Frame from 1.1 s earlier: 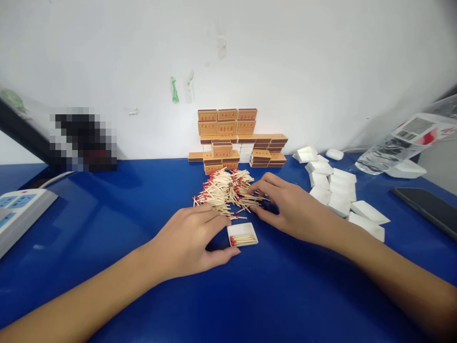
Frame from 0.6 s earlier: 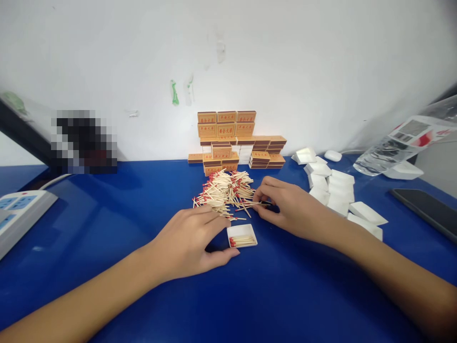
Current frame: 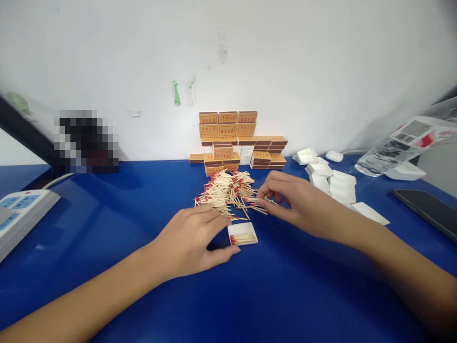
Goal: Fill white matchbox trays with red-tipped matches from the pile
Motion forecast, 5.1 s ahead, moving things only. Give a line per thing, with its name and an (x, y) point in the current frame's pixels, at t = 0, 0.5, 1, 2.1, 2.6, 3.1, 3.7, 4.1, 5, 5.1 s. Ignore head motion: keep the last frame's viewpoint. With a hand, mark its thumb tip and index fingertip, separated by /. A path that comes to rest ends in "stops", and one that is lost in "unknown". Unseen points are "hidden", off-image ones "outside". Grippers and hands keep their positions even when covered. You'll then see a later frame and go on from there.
small bunch of red-tipped matches: (253, 200) (240, 229) (241, 233) hidden hidden hidden hidden hidden hidden hidden
small bunch of red-tipped matches: hidden hidden hidden (259, 208) (254, 209) (239, 234) (239, 233) (240, 233) hidden hidden
right hand: (260, 201)/(264, 205) (249, 231)/(245, 231) (245, 236)/(246, 240) (264, 207)/(271, 210) (260, 208)/(267, 213) (244, 233)/(247, 236) (245, 232)/(243, 235) (249, 228)/(246, 232) stops

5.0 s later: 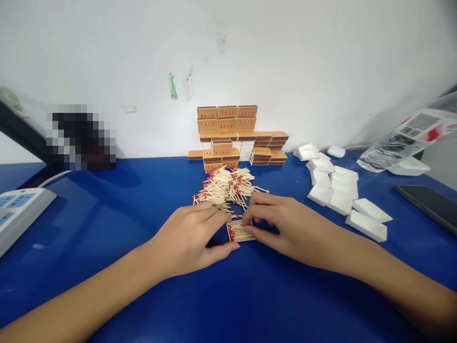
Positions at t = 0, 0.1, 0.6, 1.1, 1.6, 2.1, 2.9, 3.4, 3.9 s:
left hand: (237, 242)/(231, 227) (237, 243)/(230, 226) (236, 243)/(228, 228) (244, 264)/(230, 247) (239, 250)/(236, 234) (238, 244)/(234, 224) (240, 248)/(232, 227) (234, 241)/(234, 226) (235, 245)/(236, 227)
right hand: (250, 226)/(246, 231) (248, 227)/(246, 232) (248, 222)/(249, 226) (248, 221)/(245, 218) (249, 216)/(247, 222) (260, 214)/(248, 220) (246, 229)/(248, 234) (245, 231)/(249, 237) (253, 217)/(250, 224)

